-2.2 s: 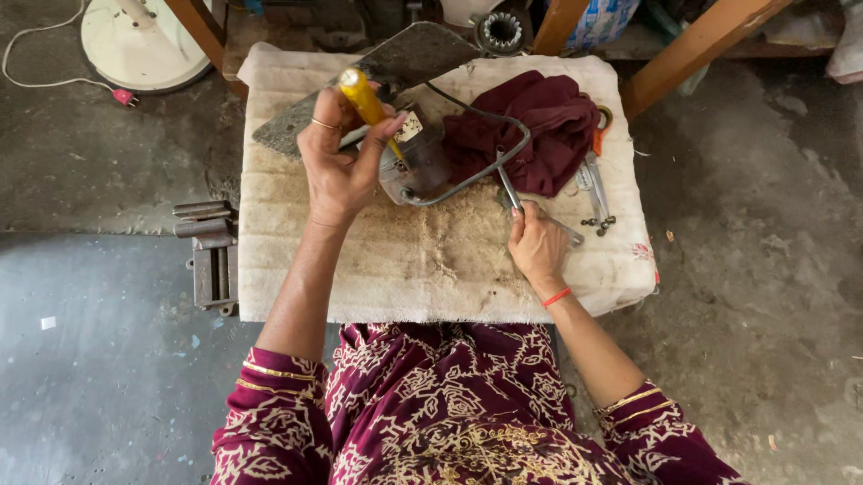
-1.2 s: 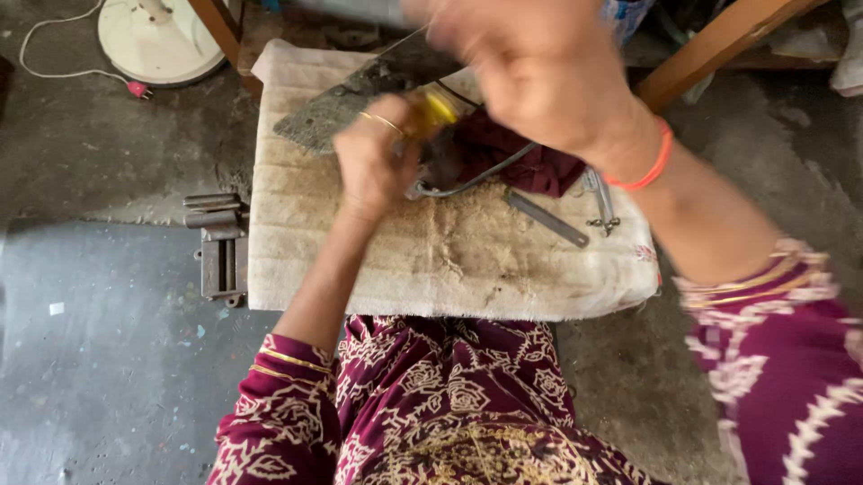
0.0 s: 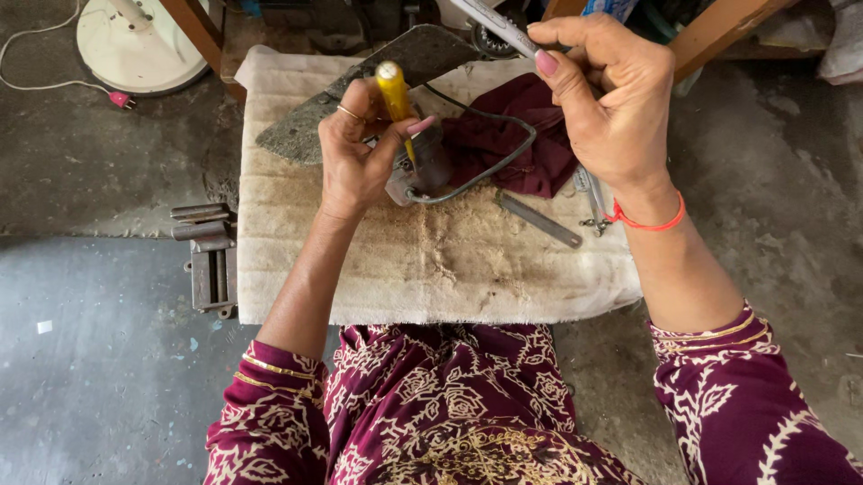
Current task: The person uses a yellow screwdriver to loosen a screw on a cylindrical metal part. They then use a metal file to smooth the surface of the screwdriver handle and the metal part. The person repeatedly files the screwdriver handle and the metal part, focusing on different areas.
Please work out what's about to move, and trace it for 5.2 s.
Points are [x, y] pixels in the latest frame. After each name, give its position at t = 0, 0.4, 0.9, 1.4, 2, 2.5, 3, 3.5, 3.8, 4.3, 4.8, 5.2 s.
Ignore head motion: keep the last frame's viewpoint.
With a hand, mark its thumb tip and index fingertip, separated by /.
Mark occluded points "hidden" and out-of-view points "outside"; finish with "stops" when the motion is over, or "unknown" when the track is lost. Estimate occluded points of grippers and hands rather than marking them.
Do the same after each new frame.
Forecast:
silver ring spanner: [519, 40] [520, 47] [513, 53] [485, 9] [492, 54] [518, 60] [428, 105] [540, 21] [527, 30] [508, 44] [528, 60] [534, 67]
left hand: [413, 115]/[400, 86] [416, 118]/[402, 88] [417, 119]/[409, 98] [422, 119]/[412, 95] [417, 120]/[404, 90] [416, 125]/[402, 101] [421, 126]/[409, 105] [420, 128]/[409, 103] [424, 125]/[409, 102] [415, 126]/[404, 108] [408, 123]/[391, 103] [410, 125]/[391, 104]
right hand: [540, 55]/[541, 46] [536, 60]/[538, 50] [529, 61]/[530, 50] [500, 51]/[474, 29] [531, 79]/[527, 55] [546, 83]/[545, 65] [492, 115]/[471, 100] [519, 26]/[501, 5] [507, 102]/[477, 82] [540, 74]/[534, 48] [557, 85]/[554, 63] [561, 92]/[560, 66]

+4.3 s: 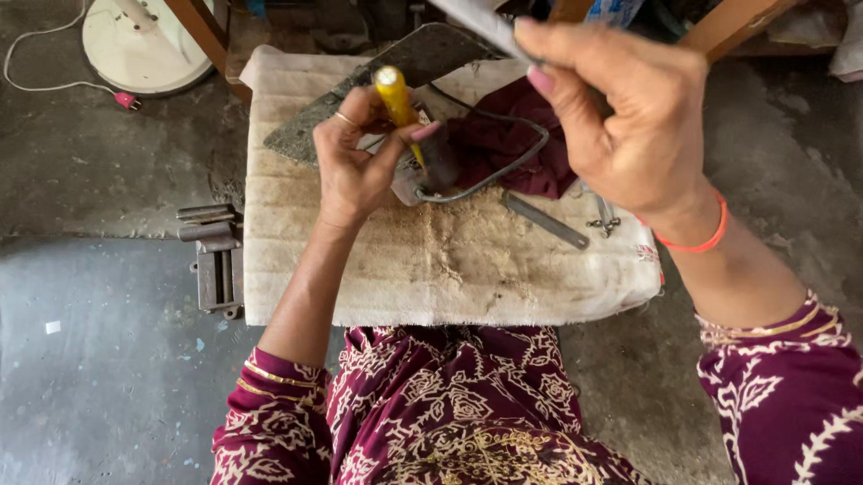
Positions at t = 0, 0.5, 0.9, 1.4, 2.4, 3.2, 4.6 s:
yellow-handled screwdriver: [402, 113] [393, 117] [392, 118] [407, 119] [405, 116] [408, 109] [359, 116]
silver ring spanner: [512, 40] [533, 56] [539, 64] [442, 79] [417, 87] [451, 19] [547, 65]
left hand: [417, 123]/[406, 106] [410, 121]/[393, 101] [412, 123]/[393, 101] [421, 125]/[409, 103] [416, 122]/[404, 97] [420, 118]/[406, 94] [370, 117]/[361, 105]
right hand: [546, 71]/[540, 44] [563, 82]/[560, 60] [567, 89]/[566, 62] [460, 103]/[431, 78] [479, 92]/[442, 65] [473, 111]/[453, 104] [548, 99]/[554, 57]

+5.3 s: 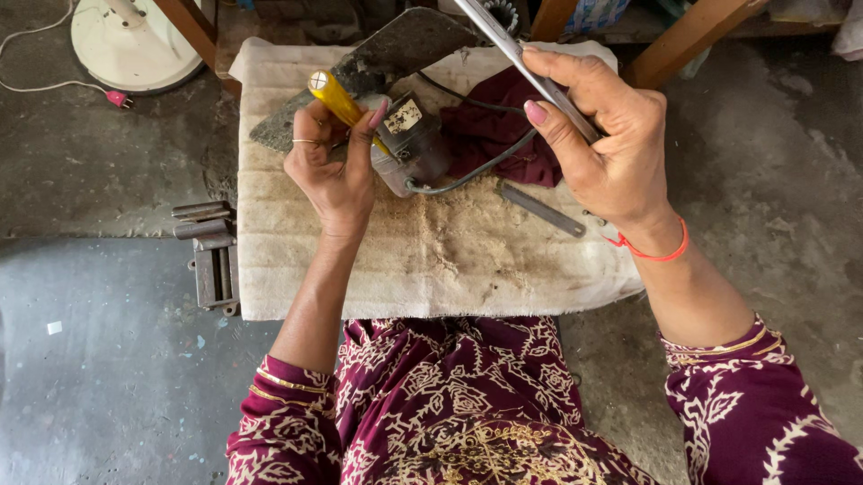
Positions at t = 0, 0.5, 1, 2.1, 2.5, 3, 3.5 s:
silver ring spanner: [519, 59] [520, 61] [353, 86] [489, 31] [472, 38] [471, 44] [418, 18]
left hand: [373, 112]/[351, 113] [373, 110]/[349, 114] [369, 101]/[345, 108] [369, 110]/[343, 92] [380, 112]/[350, 90] [373, 112]/[348, 93] [379, 103]/[356, 109]
right hand: [531, 101]/[538, 59] [533, 102]/[538, 59] [396, 96]/[365, 71] [493, 62]/[479, 26] [493, 69]/[484, 31] [492, 78]/[484, 42] [456, 61]/[445, 28]

